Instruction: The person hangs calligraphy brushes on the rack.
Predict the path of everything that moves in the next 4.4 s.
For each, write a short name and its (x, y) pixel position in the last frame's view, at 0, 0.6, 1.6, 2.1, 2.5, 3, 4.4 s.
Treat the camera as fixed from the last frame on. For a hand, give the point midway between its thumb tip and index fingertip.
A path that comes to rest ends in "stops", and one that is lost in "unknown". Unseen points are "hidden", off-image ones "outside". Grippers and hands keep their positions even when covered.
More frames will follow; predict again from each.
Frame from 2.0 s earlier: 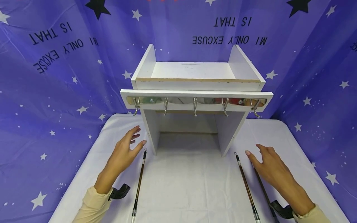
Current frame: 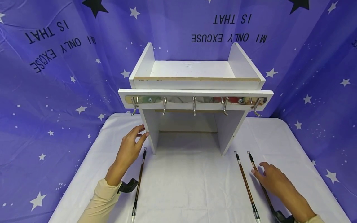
dark brown calligraphy brush: (263, 187) (263, 187) (264, 187) (264, 188) (265, 185) (269, 180) (279, 158)
right hand: (257, 168) (257, 175) (260, 178) (260, 178) (260, 174) (264, 166) (282, 148)

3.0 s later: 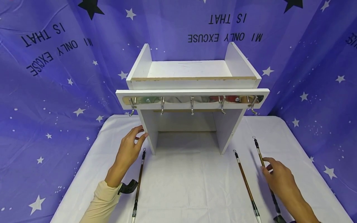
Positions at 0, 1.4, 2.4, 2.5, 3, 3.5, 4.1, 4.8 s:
dark brown calligraphy brush: (268, 177) (276, 155) (253, 152) (250, 151) (237, 151) (230, 152) (227, 153) (226, 153)
right hand: (262, 164) (279, 146) (256, 144) (254, 144) (239, 144) (230, 147) (226, 148) (225, 148)

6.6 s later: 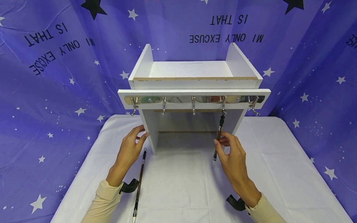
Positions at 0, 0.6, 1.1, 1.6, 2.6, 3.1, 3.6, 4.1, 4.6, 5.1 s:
right hand: (218, 139) (217, 138) (217, 139) (235, 137) (242, 147) (243, 153) (243, 161) (242, 166) (241, 168) (243, 170)

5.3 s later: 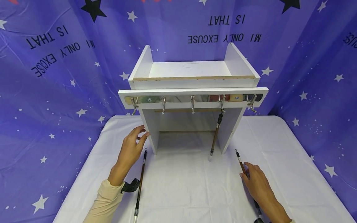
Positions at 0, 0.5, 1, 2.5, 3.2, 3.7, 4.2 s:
brown calligraphy brush with white label: (248, 185) (249, 185) (249, 185) (256, 176) (261, 166) (259, 161) (248, 158)
right hand: (243, 170) (243, 171) (243, 171) (251, 160) (260, 151) (260, 149) (248, 148)

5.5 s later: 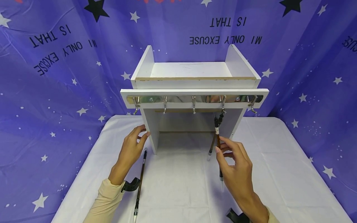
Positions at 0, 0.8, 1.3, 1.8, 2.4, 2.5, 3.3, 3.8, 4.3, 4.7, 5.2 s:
brown calligraphy brush with white label: (219, 151) (209, 147) (205, 145) (203, 145) (199, 143) (199, 143) (195, 139) (192, 136) stops
right hand: (218, 145) (206, 143) (202, 142) (200, 141) (197, 139) (196, 139) (193, 135) (190, 133) (190, 132) (191, 134) (200, 138)

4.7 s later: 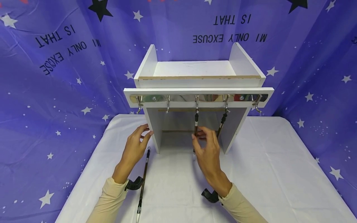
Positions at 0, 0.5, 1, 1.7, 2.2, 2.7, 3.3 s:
right hand: (194, 133) (203, 138) (229, 137) (243, 133) (242, 132) (240, 130) (237, 130)

